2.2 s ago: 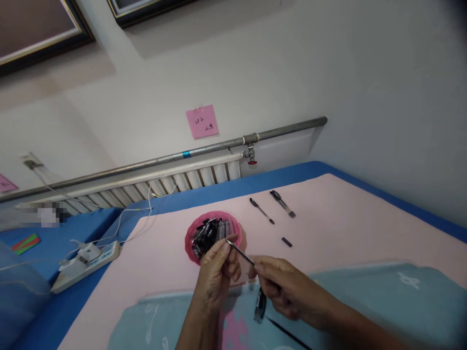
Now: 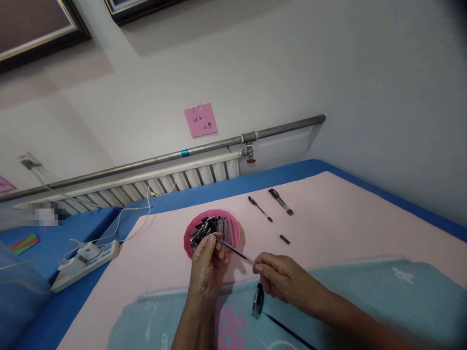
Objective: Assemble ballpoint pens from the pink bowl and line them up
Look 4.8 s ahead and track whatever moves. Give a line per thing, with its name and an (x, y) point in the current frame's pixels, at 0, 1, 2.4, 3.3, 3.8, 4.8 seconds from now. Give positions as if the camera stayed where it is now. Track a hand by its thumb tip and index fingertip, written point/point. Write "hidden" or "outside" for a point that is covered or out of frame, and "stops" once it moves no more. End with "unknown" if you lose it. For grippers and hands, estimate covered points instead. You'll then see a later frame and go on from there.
clear pen barrel with refill: (241, 256) (250, 270) (271, 252) (263, 244) (263, 259) (259, 253)
left hand: (215, 235)/(220, 234) (229, 245)/(239, 249) (252, 224)/(250, 232) (251, 239)/(249, 231) (241, 232)/(248, 236) (248, 236)/(250, 235)
right hand: (256, 267)/(261, 282) (247, 264)/(251, 281) (266, 250)/(269, 262) (267, 248)/(271, 258) (260, 257)/(259, 267) (267, 245)/(265, 244)

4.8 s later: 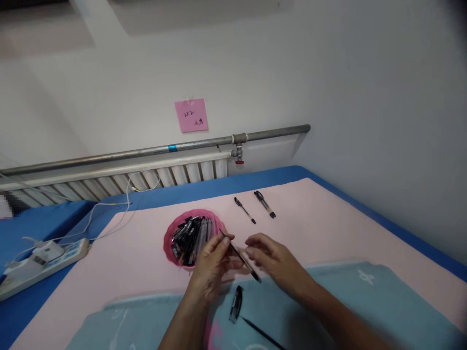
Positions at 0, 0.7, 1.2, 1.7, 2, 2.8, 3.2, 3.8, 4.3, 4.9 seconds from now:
clear pen barrel with refill: (240, 256) (250, 249) (248, 249) (252, 247) (253, 249) (240, 257) (244, 256) (240, 262) stops
black and clear pen cap: (236, 304) (236, 290) (223, 280) (237, 300) stops
small silver pen tip cone: hidden (228, 259) (228, 259) hidden hidden (220, 243) (223, 244) (225, 249) (222, 245) (225, 250)
left hand: (230, 238)/(233, 237) (237, 301)/(235, 301) (233, 279)/(231, 276) (240, 261)/(241, 266) (237, 256)/(235, 256) (221, 242)/(218, 239) (226, 243)/(223, 243) (225, 243)/(223, 244) (222, 240)/(224, 238) (225, 243)/(225, 245)
right hand: (248, 247)/(246, 246) (252, 248)/(246, 249) (250, 248)/(245, 251) (252, 246)/(245, 249) (253, 248)/(247, 251) (242, 259)/(238, 265) (242, 259)/(237, 261) (240, 261)/(236, 270) stops

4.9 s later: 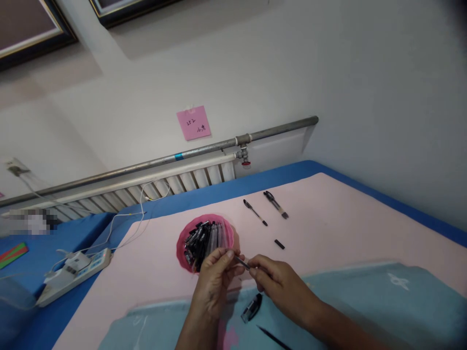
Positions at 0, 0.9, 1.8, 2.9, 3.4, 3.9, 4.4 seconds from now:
clear pen barrel with refill: (251, 269) (260, 254) (250, 268) (245, 273) (240, 276) (238, 276) (237, 279)
black and clear pen cap: (252, 308) (241, 280) (225, 254) (228, 265) (223, 269) (218, 266) (221, 269)
small silver pen tip cone: (236, 256) (241, 238) (236, 259) hidden hidden hidden hidden
left hand: (235, 249)/(235, 251) (255, 283)/(249, 287) (219, 243)/(220, 245) (221, 244)/(225, 259) (208, 242)/(220, 261) (203, 243)/(215, 259) (205, 244)/(220, 264)
right hand: (251, 268)/(247, 278) (261, 253)/(258, 260) (251, 267)/(250, 277) (244, 273)/(245, 284) (240, 274)/(241, 286) (240, 275)/(244, 290) (237, 275)/(238, 290)

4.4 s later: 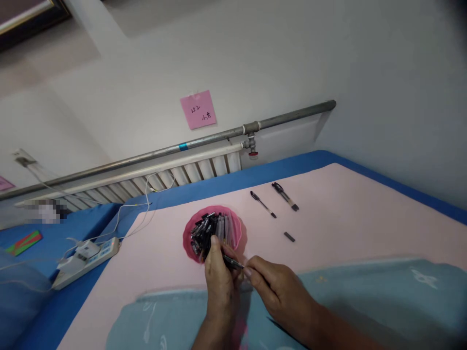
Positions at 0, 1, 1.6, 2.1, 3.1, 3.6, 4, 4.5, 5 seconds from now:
clear pen barrel with refill: (247, 271) (252, 274) (251, 271) (249, 273) (257, 271) (254, 269) (251, 270) (261, 262) (272, 252)
black and clear pen cap: (230, 262) (219, 256) (235, 262) (233, 261) (221, 254) (225, 255) (236, 261) (220, 255) (225, 259)
small silver pen tip cone: hidden (234, 265) hidden hidden (238, 260) (239, 263) (241, 257) (244, 249) (263, 220)
left hand: (213, 236)/(229, 256) (204, 234)/(217, 249) (220, 237)/(233, 257) (219, 235)/(230, 254) (211, 230)/(220, 246) (211, 233)/(223, 248) (224, 236)/(234, 257) (210, 230)/(216, 246) (228, 237)/(228, 253)
right hand: (247, 268)/(248, 283) (253, 273)/(259, 291) (252, 268)/(255, 285) (250, 268)/(252, 285) (254, 267)/(259, 284) (255, 266)/(261, 284) (251, 268)/(256, 283) (259, 260)/(262, 276) (267, 239)/(264, 247)

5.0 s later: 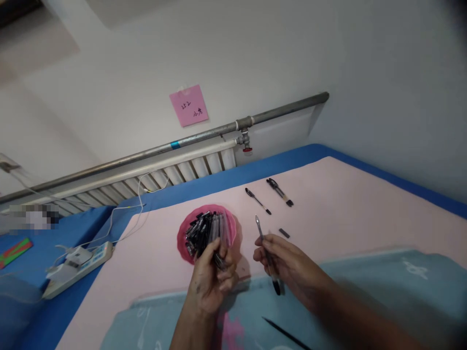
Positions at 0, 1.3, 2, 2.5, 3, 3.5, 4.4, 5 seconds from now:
clear pen barrel with refill: (266, 251) (276, 239) (280, 242) (282, 243) (279, 246) (273, 246) (278, 242) (277, 241)
black and clear pen cap: (219, 261) (253, 317) (233, 262) (242, 259) (245, 262) (243, 262) (250, 264) (249, 257)
small silver pen tip cone: (257, 219) (284, 211) (302, 216) (314, 228) (307, 233) (300, 231) (301, 225) (302, 228)
left hand: (222, 237)/(222, 254) (272, 272)/(281, 287) (232, 243)/(235, 244) (239, 248)/(240, 246) (241, 251)/(245, 250) (238, 258)/(244, 250) (243, 255)/(245, 267) (244, 254)/(246, 264)
right hand: (261, 239)/(258, 246) (274, 229)/(272, 232) (280, 234)/(274, 233) (281, 240)/(275, 237) (276, 246)/(269, 242) (272, 242)/(266, 240) (275, 240)/(272, 238) (273, 237)/(270, 239)

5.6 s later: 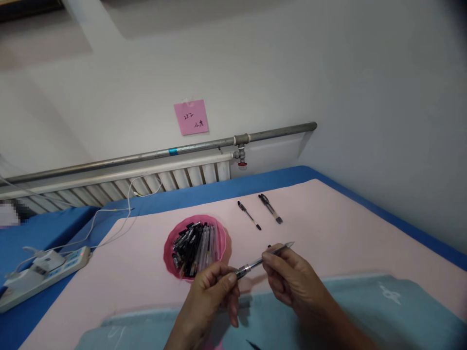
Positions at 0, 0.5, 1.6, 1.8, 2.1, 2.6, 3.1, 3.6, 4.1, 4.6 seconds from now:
clear pen barrel with refill: (266, 259) (265, 257) (267, 257) (268, 257) (266, 257) (265, 258) (266, 259) (298, 245) (290, 247) (291, 243)
black and clear pen cap: (240, 273) (240, 272) (242, 275) (241, 274) (241, 273) (240, 273) (241, 276) (227, 266) (224, 263) (226, 262)
small silver pen tip cone: (290, 244) (288, 242) (289, 243) (290, 245) (288, 243) (288, 244) (290, 245) (326, 236) (316, 236) (322, 240)
small black pen end plug: hidden hidden hidden hidden hidden hidden hidden (267, 253) (261, 258) (257, 246)
left hand: (239, 272)/(239, 281) (237, 269)/(237, 284) (239, 269)/(238, 288) (239, 270)/(237, 287) (239, 270)/(238, 287) (237, 269)/(237, 287) (237, 270)/(236, 287) (221, 259)/(220, 274) (220, 258)/(224, 271) (223, 262)/(226, 261)
right hand: (263, 250)/(265, 257) (263, 248)/(264, 258) (260, 247)/(267, 268) (260, 254)/(256, 252) (261, 251)/(260, 254) (258, 249)/(266, 265) (265, 250)/(268, 258) (294, 236)/(296, 243) (288, 239)/(289, 244) (287, 238)/(286, 237)

